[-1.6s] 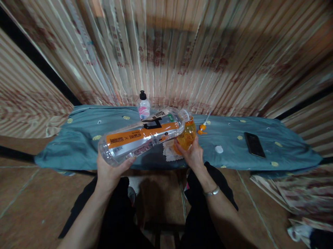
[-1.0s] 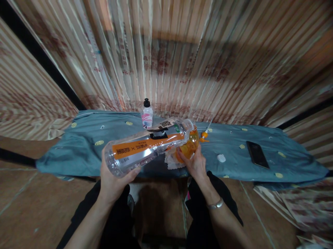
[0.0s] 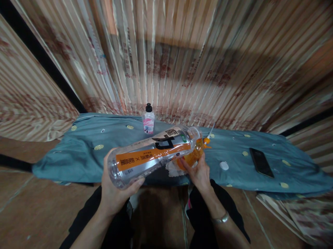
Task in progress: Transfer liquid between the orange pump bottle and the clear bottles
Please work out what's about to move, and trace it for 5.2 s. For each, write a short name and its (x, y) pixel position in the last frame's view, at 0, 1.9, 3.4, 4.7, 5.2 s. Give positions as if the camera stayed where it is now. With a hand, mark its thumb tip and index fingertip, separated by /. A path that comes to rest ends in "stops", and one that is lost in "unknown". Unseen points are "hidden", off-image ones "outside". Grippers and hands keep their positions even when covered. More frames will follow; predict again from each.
left hand: (144, 174)/(118, 150) (143, 174)/(121, 150) (144, 177)/(118, 150) (147, 177)/(124, 155) (147, 178)/(123, 153)

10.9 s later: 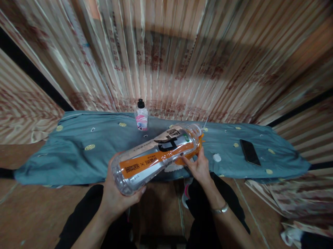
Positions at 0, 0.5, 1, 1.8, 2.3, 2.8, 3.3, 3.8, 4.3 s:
left hand: (143, 181)/(126, 154) (142, 181)/(123, 155) (142, 180)/(123, 152) (142, 181)/(122, 151) (141, 181)/(121, 153) (141, 182)/(121, 152) (141, 183)/(121, 151) (141, 182)/(120, 150) (143, 181)/(122, 152)

